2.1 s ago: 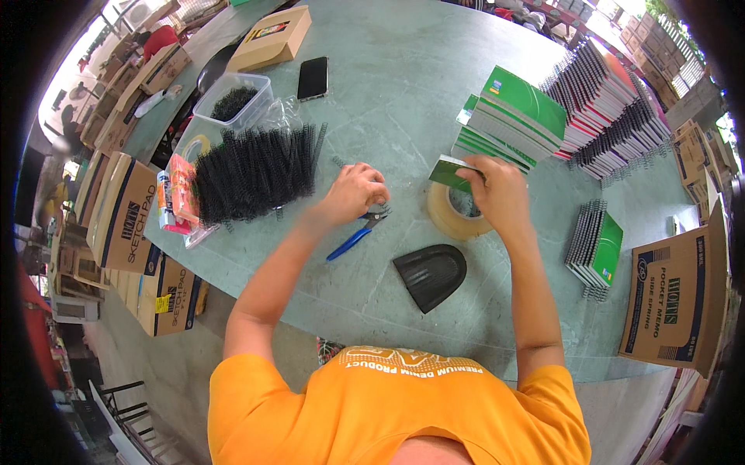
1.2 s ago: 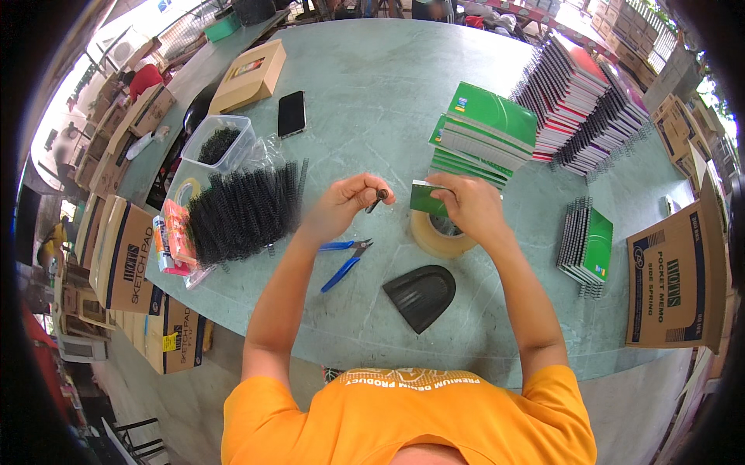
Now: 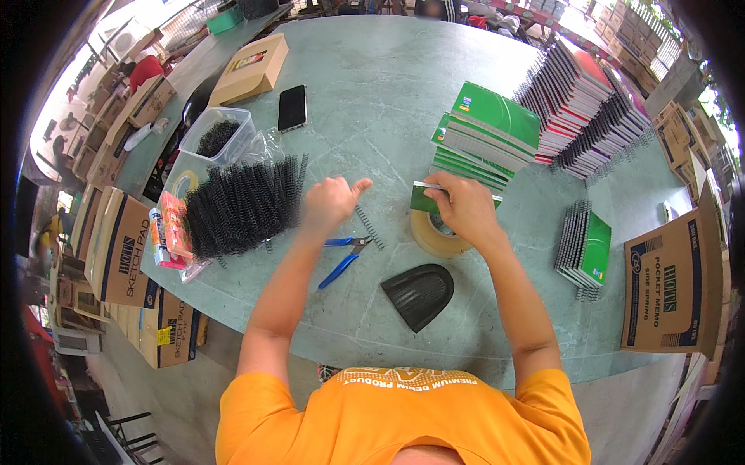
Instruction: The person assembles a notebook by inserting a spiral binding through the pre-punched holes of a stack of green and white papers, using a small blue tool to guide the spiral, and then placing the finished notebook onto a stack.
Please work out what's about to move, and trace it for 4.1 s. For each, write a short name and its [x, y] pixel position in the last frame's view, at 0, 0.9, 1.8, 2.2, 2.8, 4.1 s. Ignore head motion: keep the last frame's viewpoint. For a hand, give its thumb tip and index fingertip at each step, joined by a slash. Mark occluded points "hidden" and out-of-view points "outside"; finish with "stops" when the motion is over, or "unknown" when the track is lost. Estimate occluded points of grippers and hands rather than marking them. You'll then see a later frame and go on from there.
black spiral coil: [364, 221] [387, 186] [381, 184] [395, 191] [389, 176] [420, 190]
black rounded rubber pad: [419, 295] [419, 295] [419, 295] [432, 298] [409, 230] [445, 240]
left hand: [364, 189]/[343, 188] [405, 181]/[400, 188] outside [426, 304]/[438, 272] [403, 208]/[410, 185] [447, 204]/[461, 184]
right hand: [430, 194]/[430, 189] [431, 192]/[423, 183] [424, 192]/[424, 184] [419, 195]/[420, 180] [463, 208]/[460, 195] [454, 224]/[448, 205]

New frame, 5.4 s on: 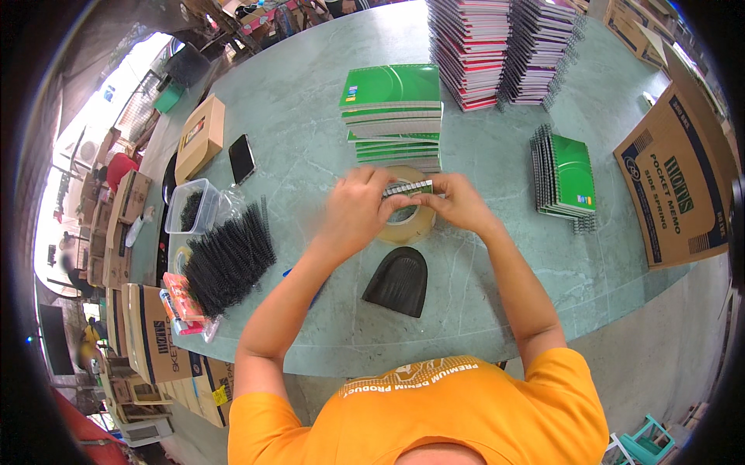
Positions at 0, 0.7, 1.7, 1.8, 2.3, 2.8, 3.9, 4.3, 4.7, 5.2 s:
green pocket notebook: [393, 194] [384, 199] [414, 195] [447, 187] [569, 169] stops
green pocket notebook: [391, 85] [391, 85] [391, 85] [391, 85] [391, 85] [391, 85] [399, 85] [417, 177] [416, 213] [400, 190]
black spiral coil: [390, 191] [376, 194] [417, 183] [467, 189] [549, 168] [555, 174] stops
left hand: [400, 199]/[389, 183] [422, 193]/[425, 180] [406, 221]/[398, 201] [450, 239]/[447, 208] [437, 249]/[441, 222] [432, 264]/[434, 242] [415, 257]/[412, 238] [397, 195]/[395, 175] [298, 198]/[289, 190] [296, 207]/[286, 211]
right hand: [413, 199]/[412, 190] [421, 201]/[428, 202] [433, 195]/[438, 187] [450, 196]/[452, 184] [583, 172]/[589, 156] [405, 105]/[394, 83] [388, 92]/[374, 79] [446, 162]/[451, 133] [400, 196]/[394, 189] [393, 183]/[393, 173]

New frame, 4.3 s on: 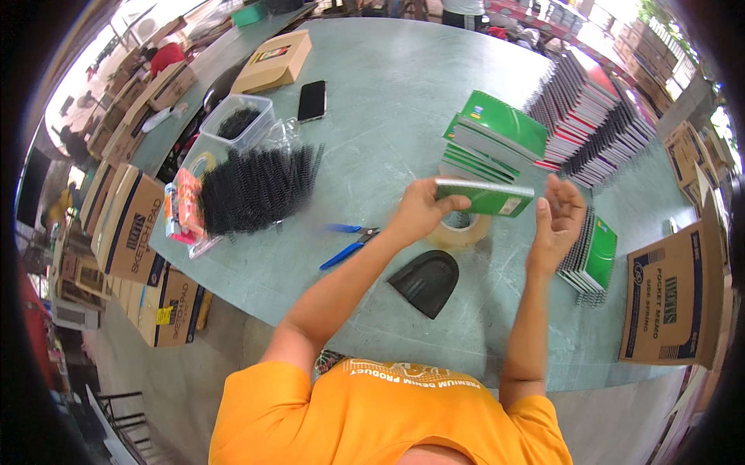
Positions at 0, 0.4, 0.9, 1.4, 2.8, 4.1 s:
green pocket notebook: [484, 198] [467, 226] [467, 201] [458, 198] stops
black spiral coil: hidden hidden [338, 179] [358, 196] [396, 181] [402, 169]
black rounded rubber pad: [426, 281] [426, 281] [426, 281] [426, 281] [426, 281] [417, 187]
left hand: [464, 204]/[467, 187] [355, 164]/[348, 153] [345, 171]/[333, 171] [374, 171]/[375, 169] [423, 187]/[416, 175] [422, 201]/[430, 171]
right hand: [524, 197]/[537, 177] [462, 206]/[460, 198] [467, 192]/[470, 184] [442, 191]/[444, 187] [433, 185]/[435, 172] [469, 192]/[469, 184]

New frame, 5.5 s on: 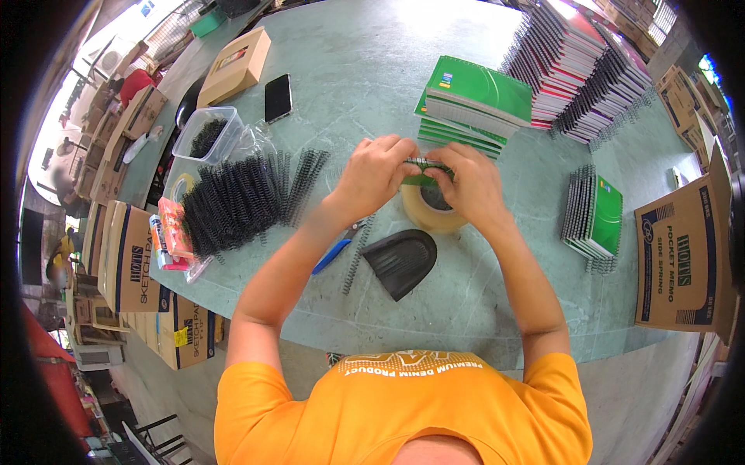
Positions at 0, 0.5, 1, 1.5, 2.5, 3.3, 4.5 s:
black rounded rubber pad: [402, 262] [402, 262] [402, 262] [406, 264] [401, 212] [418, 195] [415, 268]
left hand: [415, 165]/[410, 153] [420, 161]/[408, 152] [418, 164]/[404, 155] [422, 256]/[419, 229] [405, 201]/[408, 152] [401, 169]/[408, 144] [333, 255]/[341, 218]
right hand: [432, 174]/[431, 162] [433, 172]/[432, 159] [433, 169]/[432, 158] [425, 163]/[428, 152] [433, 166]/[429, 161] [453, 178]/[451, 163] [431, 171]/[435, 160]

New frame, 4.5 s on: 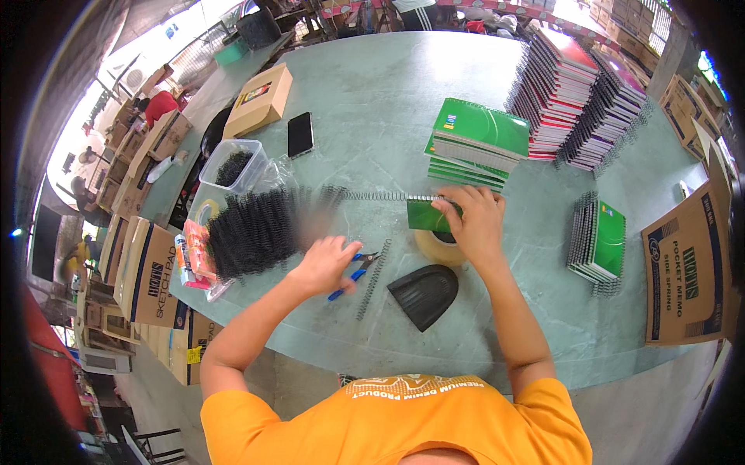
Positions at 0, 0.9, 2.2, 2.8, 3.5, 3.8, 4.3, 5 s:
black spiral coil: [390, 196] [398, 190] [398, 201] [412, 202] [429, 196] [433, 200] [441, 202] [442, 206]
black rounded rubber pad: [425, 295] [425, 295] [425, 295] [427, 228] [446, 255] [444, 296] stops
blue-handled cutting pliers: [352, 270] [416, 204] [322, 263] [326, 270] stops
left hand: [351, 283]/[359, 249] [401, 223]/[400, 200] [351, 272]/[337, 252] [415, 216]/[417, 190] [443, 220]/[452, 201] [454, 275]/[459, 256] [465, 215]/[466, 195] [482, 224]/[489, 213]
right hand: [441, 205]/[445, 195] [442, 203]/[448, 193] [450, 208]/[448, 199] [469, 219]/[468, 205] [466, 231]/[460, 215] [465, 225]/[459, 208] [471, 228]/[468, 223] [475, 228]/[473, 227]

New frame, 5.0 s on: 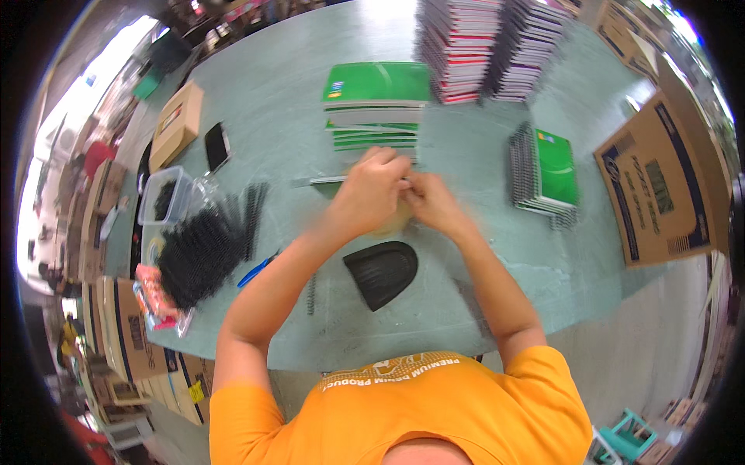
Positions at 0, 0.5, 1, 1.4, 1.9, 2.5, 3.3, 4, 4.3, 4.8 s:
green pocket notebook: [363, 187] [405, 191] [553, 166] [550, 162] [555, 166] stops
green pocket notebook: [377, 83] [377, 83] [377, 83] [377, 83] [379, 85] [396, 152] [386, 193] [378, 192] [366, 185] [367, 191]
black spiral coil: [354, 179] [404, 188] [533, 164] [530, 160] [537, 168] stops
black spiral coil: [313, 282] [313, 282] [313, 282] [313, 282] [313, 282] hidden hidden [319, 266] [305, 244] [297, 226]
left hand: [400, 186]/[405, 172] [372, 192]/[378, 170] [393, 240]/[400, 223] [383, 262]/[388, 246] [358, 295]/[360, 277] [354, 178]/[359, 161] [378, 211]/[369, 189] [329, 219]/[313, 212] [322, 240]/[316, 235] [315, 207]/[318, 199]
right hand: [398, 190]/[397, 190] [443, 198]/[430, 177] [530, 200]/[540, 174] [531, 192]/[541, 169] [369, 112]/[350, 94] [421, 173]/[421, 147] [394, 200]/[395, 173] [368, 191]/[359, 183] [353, 188]/[348, 180] [340, 196]/[335, 185]

